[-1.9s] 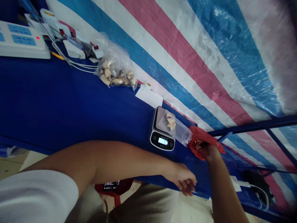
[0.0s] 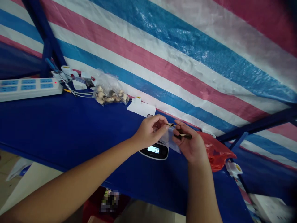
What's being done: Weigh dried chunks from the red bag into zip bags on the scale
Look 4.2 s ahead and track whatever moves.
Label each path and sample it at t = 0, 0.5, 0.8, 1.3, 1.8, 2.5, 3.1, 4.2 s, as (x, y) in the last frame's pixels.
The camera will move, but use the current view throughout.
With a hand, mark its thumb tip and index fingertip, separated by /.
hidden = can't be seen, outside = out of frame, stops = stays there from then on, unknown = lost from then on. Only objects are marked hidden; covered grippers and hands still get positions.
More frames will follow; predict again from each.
small clear zip bag: (170, 139) (170, 139) (168, 135) (164, 133) (160, 132) stops
dark brown dried chunk: (185, 136) (182, 145) (202, 149) (191, 151) (189, 141) (183, 146) (179, 149) (179, 149)
pale dried slice: (170, 125) (172, 131) (192, 134) (163, 137) stops
left hand: (169, 127)/(168, 126) (168, 135)/(174, 133) (161, 124)/(163, 120) (156, 121)/(156, 119) (133, 104)/(133, 106) (136, 107)/(137, 108) (136, 105)/(136, 108) (136, 104)/(131, 114)
right hand: (181, 126)/(177, 121) (176, 128)/(175, 137) (195, 135)/(197, 143) (181, 139)/(177, 143) (190, 127)/(186, 133) (178, 131)/(180, 141) (186, 129)/(185, 137) (187, 135)/(189, 131)

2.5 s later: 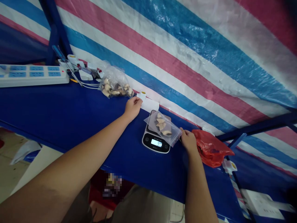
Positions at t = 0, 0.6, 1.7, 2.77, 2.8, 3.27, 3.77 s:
pale dried slice: (167, 133) (167, 133) (167, 133) (167, 133) (167, 133) (167, 133) (197, 135)
left hand: (142, 101)/(142, 103) (142, 100)/(141, 103) (142, 99)/(136, 107) (144, 101)/(138, 107) (145, 101)/(139, 107) (163, 125)/(167, 125) (163, 123)/(166, 122)
right hand: (180, 128)/(181, 137) (188, 126)/(187, 134) (189, 132)/(190, 128) (189, 137)/(186, 133) (189, 138)/(185, 135) (173, 134)/(171, 129) (196, 137)/(199, 143)

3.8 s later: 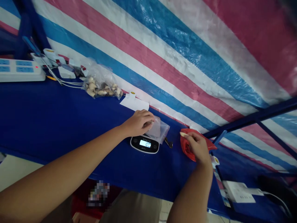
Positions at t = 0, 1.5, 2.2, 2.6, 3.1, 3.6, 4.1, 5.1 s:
red plastic bag: (195, 143) (195, 142) (197, 144) (198, 144) (197, 143) (201, 150) stops
small clear zip bag: (156, 129) (151, 126) stops
thin dark-skinned dried slice: hidden hidden hidden hidden hidden (195, 148) (200, 144) (193, 143)
left hand: (152, 124)/(155, 123) (181, 148)/(185, 143) (182, 151)/(183, 141) (182, 157)/(184, 151) (182, 157)/(184, 154) (184, 158)/(184, 152) (191, 153)/(190, 151) (189, 143)/(193, 145)
right hand: (183, 136)/(186, 142) (192, 139)/(189, 142) (190, 139)/(190, 143) (186, 137)/(188, 143) (184, 135)/(183, 139) (193, 144)/(195, 151) (200, 142)/(201, 146) (194, 141)/(189, 142)

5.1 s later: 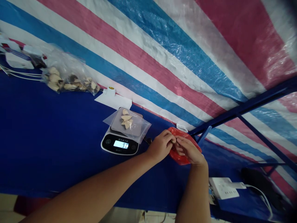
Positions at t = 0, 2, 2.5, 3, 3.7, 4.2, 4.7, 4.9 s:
thin dark-skinned dried slice: (175, 141) (184, 133) (183, 135) (180, 136) (154, 140) (131, 130) stops
right hand: (177, 139)/(172, 140) (187, 135)/(184, 136) (186, 135)/(185, 136) (182, 135)/(183, 135) (156, 142)/(157, 141) (151, 131)/(150, 135) (149, 146)/(151, 143) (148, 145)/(152, 144)

